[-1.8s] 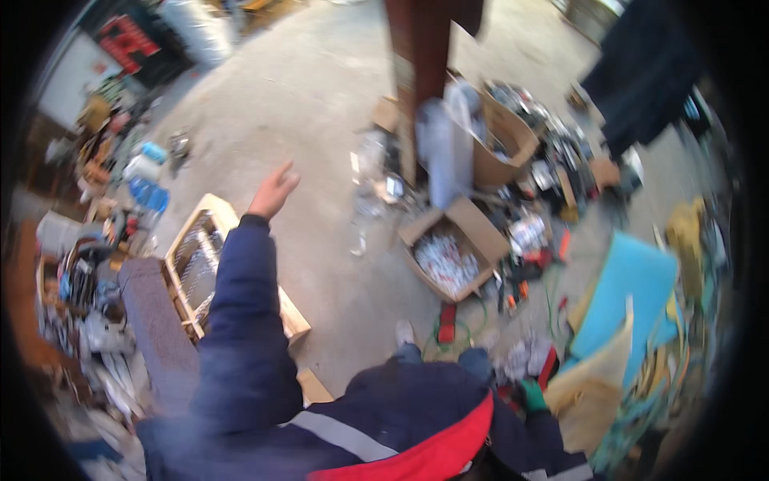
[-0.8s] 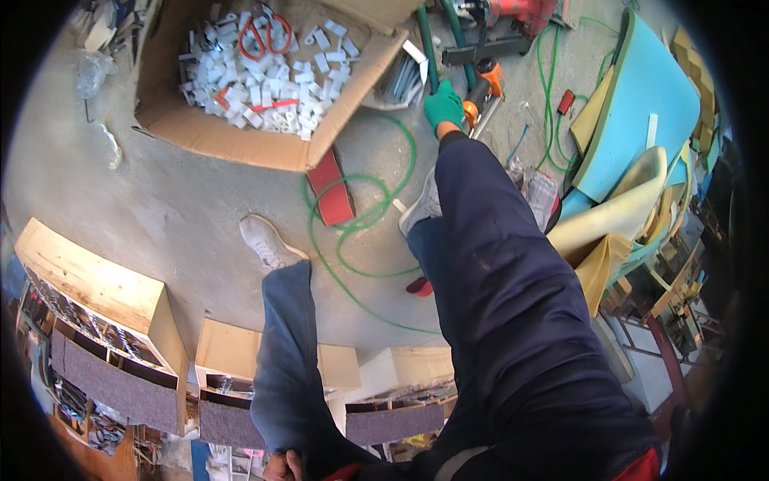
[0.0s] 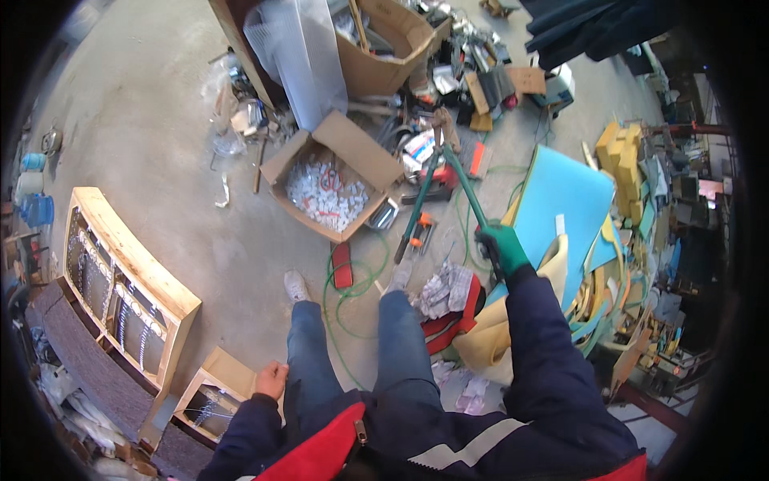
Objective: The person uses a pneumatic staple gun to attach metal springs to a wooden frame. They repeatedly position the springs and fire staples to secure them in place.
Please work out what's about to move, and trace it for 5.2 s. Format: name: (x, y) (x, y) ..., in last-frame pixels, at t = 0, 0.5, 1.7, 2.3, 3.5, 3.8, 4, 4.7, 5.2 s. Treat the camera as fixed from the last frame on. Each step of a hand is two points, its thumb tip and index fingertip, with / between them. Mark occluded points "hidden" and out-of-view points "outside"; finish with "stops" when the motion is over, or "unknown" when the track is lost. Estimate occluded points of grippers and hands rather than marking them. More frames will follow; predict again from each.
green-handled bolt cutters: (445, 168) (364, 223) outside outside outside outside outside outside outside
left hand: (285, 365)/(282, 373) (375, 356)/(354, 350) (485, 467)/(491, 460) (495, 464)/(501, 460) (462, 464)/(466, 460) (463, 463)/(467, 459) (461, 463)/(465, 458) (455, 480)/(457, 480) outside
right hand: (480, 232)/(480, 234) (532, 311)/(519, 312) outside outside outside outside outside outside outside

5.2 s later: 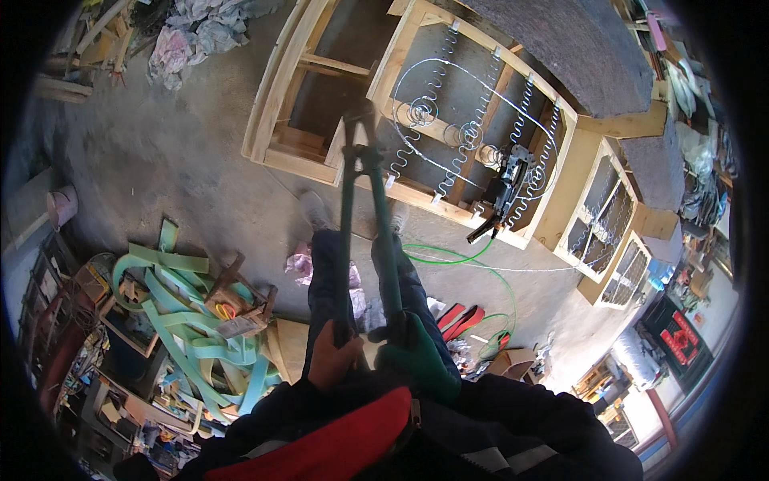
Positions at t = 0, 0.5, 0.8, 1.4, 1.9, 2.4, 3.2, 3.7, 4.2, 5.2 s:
green-handled bolt cutters: (364, 198) (292, 108) stops
black pneumatic staple gun: (507, 186) (507, 186) (507, 186) (502, 177) (522, 204) (413, 190) (373, 149) (371, 126) (373, 118) (404, 169)
left hand: (361, 337)/(351, 334) (308, 209)/(301, 212) (318, 206)/(309, 199) (317, 277)/(312, 274) (427, 261)/(421, 259) (402, 239)/(401, 240) (337, 186)/(347, 180) (326, 139)/(339, 142) (338, 111)/(345, 132) (383, 228)/(378, 203)
right hand: (379, 344)/(385, 316) (328, 200)/(332, 186) (384, 217)/(396, 208) (495, 165)/(516, 166) (530, 182)/(528, 179) (430, 151)/(413, 152) (408, 126)/(398, 127) (415, 112)/(405, 108) (418, 107)/(405, 103) (433, 137)/(417, 135)

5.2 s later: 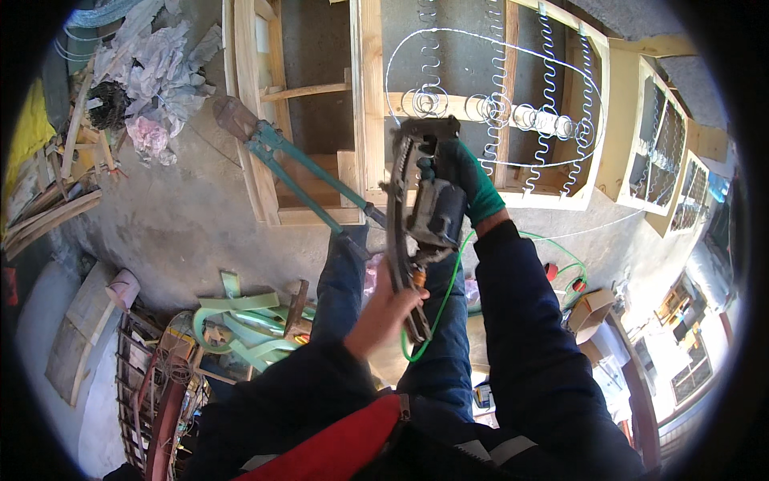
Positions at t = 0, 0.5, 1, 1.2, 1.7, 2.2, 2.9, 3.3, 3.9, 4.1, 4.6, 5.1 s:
black pneumatic staple gun: (423, 210) (562, 197) (573, 308) (562, 349) (585, 345) (629, 357) (656, 314) (652, 286) (673, 269) (682, 262) (678, 280) (678, 287)
long silver metal wire: (571, 233) (571, 233) (571, 233) (571, 233) (571, 233) (571, 233) (571, 233) (622, 225) (563, 225) (578, 256) (619, 264) (632, 270)
left hand: (415, 291)/(407, 252) (442, 302)/(440, 286) (388, 303)/(384, 302) (412, 299)/(408, 298) (429, 310)/(427, 310) (554, 301)/(551, 298) (596, 256)/(591, 253) (605, 241)/(603, 235) (560, 355)/(551, 355) (582, 353)/(573, 356) (612, 295)/(605, 297) (619, 303)/(612, 302)
right hand: (450, 139)/(431, 140) (548, 195)/(546, 170) (562, 307)/(564, 292) (554, 335)/(554, 326) (577, 342)/(578, 330) (623, 354)/(626, 343) (651, 310)/(650, 302) (650, 297)/(650, 289) (669, 269)/(670, 260) (679, 265)/(681, 253) (675, 279)/(674, 272) (676, 282)/(675, 276)

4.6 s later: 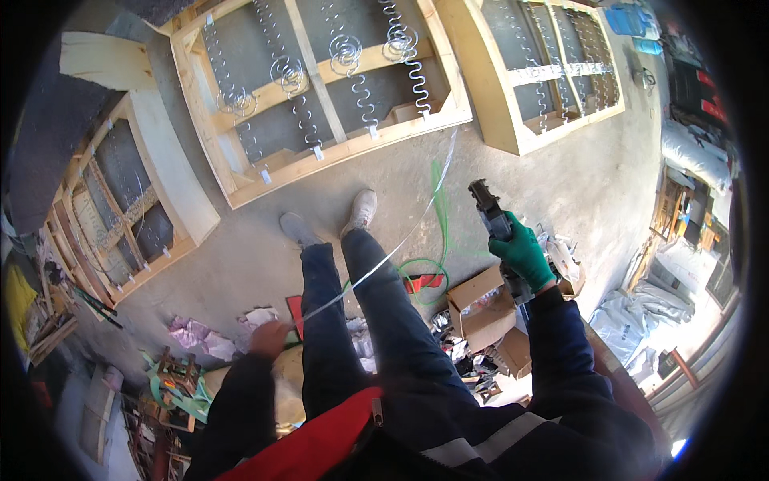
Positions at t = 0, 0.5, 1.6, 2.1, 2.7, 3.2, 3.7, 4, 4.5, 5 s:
black pneumatic staple gun: (502, 240) (501, 258) (489, 266) (504, 223) (465, 116) (452, 110) stops
long silver metal wire: (390, 255) (384, 266) (333, 184) (282, 240) (229, 386) (246, 376) (261, 360) (279, 342) (191, 357) hidden
left hand: (286, 329)/(285, 331) (285, 342)/(282, 340) (293, 252)/(277, 232) (247, 318)/(242, 315) (242, 435)/(239, 442) (268, 443)/(267, 448) (292, 457)/(291, 458) (296, 428)/(295, 437) (202, 461)/(206, 464) unknown
right hand: (494, 242)/(496, 224) (492, 250)/(495, 233) (481, 257)/(483, 241) (495, 222)/(497, 207) (450, 106)/(467, 98) (425, 93)/(447, 83) (387, 159)/(387, 140) (286, 268)/(262, 234) (375, 113)/(376, 109) (422, 219)/(425, 229)

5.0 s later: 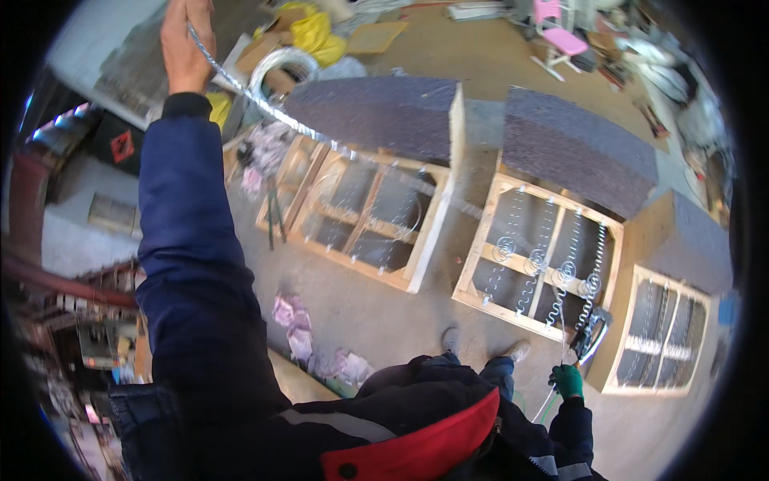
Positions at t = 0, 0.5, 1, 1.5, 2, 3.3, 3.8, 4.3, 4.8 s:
long silver metal wire: (390, 171) (426, 226) (518, 245) (437, 253) (468, 297) (474, 256) (466, 248) (476, 232) (460, 241)
left hand: (195, 4)/(203, 7) outside (456, 172)/(468, 163) (488, 285)/(484, 285) (432, 258)/(434, 259) (481, 240)/(475, 239) (474, 247)/(473, 254) (482, 251)/(481, 256) (477, 268)/(475, 273)
right hand: (554, 370)/(550, 378) (542, 404)/(542, 407) (577, 346)/(581, 349) (525, 308)/(540, 295) (537, 304)/(530, 301) (487, 271)/(483, 268) stops

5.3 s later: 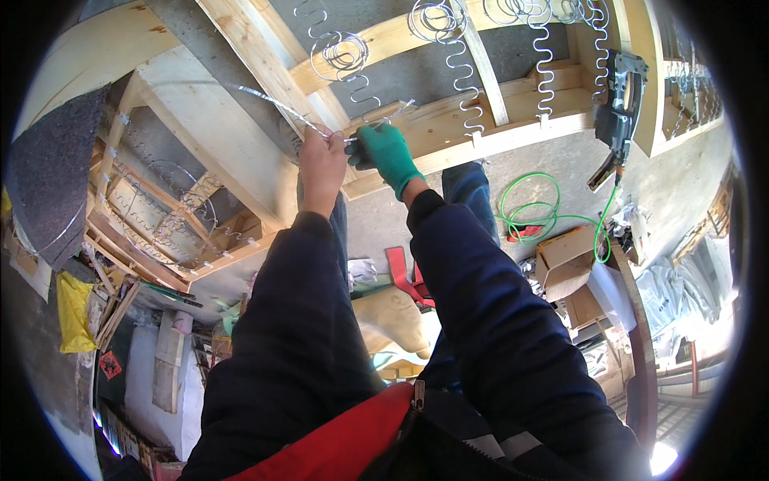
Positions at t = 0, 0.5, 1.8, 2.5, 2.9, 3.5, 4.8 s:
black pneumatic staple gun: (619, 111) (619, 111) (628, 138) (441, 206) (422, 197) (418, 204) (515, 209)
long silver metal wire: (270, 100) (260, 107) (262, 123) (262, 122) (266, 112) (255, 103) (212, 157)
left hand: (337, 134)/(330, 138) (332, 120)/(329, 124) (333, 123)/(330, 129) (343, 120)/(344, 125) (352, 118)/(351, 123) (348, 115)/(346, 120) (89, 183)/(87, 183)
right hand: (361, 131)/(353, 142) (364, 132)/(357, 144) (633, 101)/(634, 87) (422, 187)/(415, 168) (402, 165)/(402, 164) (394, 156)/(396, 154) (486, 202)/(484, 174)

